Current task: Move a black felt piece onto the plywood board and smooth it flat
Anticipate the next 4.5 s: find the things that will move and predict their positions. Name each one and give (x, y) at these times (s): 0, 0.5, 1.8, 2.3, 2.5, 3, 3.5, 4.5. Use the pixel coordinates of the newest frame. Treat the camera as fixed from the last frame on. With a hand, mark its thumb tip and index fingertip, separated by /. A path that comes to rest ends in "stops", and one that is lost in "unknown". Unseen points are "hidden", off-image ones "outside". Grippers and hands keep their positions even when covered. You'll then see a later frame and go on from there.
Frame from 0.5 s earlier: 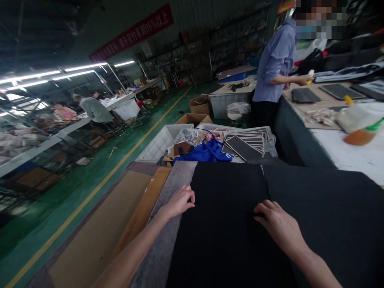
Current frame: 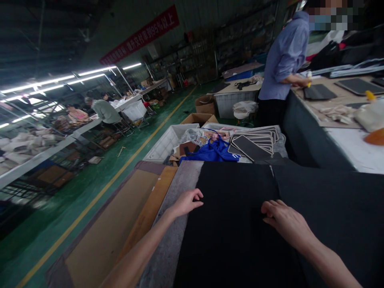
left hand: (201, 204)/(202, 198) (201, 201)/(202, 197) (201, 199)/(201, 195) (199, 215)/(202, 209) (198, 217)/(201, 211) (202, 236)/(206, 229) outside/(222, 273) outside
right hand: (269, 217)/(265, 216) (270, 217)/(267, 217) (275, 215)/(274, 213) (257, 260)/(250, 242) unknown

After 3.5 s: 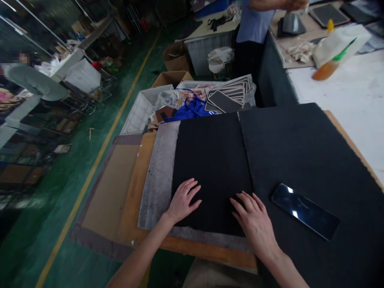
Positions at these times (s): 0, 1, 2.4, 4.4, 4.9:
black felt piece: (211, 168) (211, 168) (213, 166) outside outside
left hand: (199, 201)/(201, 188) (178, 237)/(187, 220) (178, 214)/(183, 209) unknown
right hand: (237, 212)/(231, 201) (209, 233)/(198, 224) (203, 218)/(203, 217) unknown

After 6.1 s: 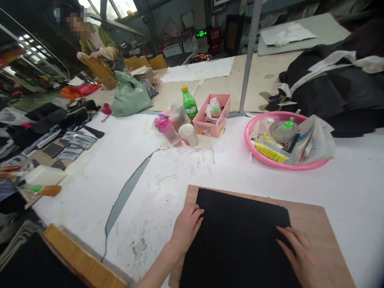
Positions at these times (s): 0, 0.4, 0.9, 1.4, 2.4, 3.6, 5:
left hand: (200, 218)/(205, 213) (201, 210)/(202, 209) (202, 210)/(204, 207) (203, 207)/(205, 206) (204, 207)/(205, 206) (202, 206)/(211, 199) (217, 213)/(214, 212)
right hand: (280, 241)/(278, 228) (277, 235)/(278, 236) (280, 237)/(282, 240) (283, 232)/(285, 237) (285, 229)/(288, 231) (269, 231)/(264, 229) (268, 230)/(264, 226)

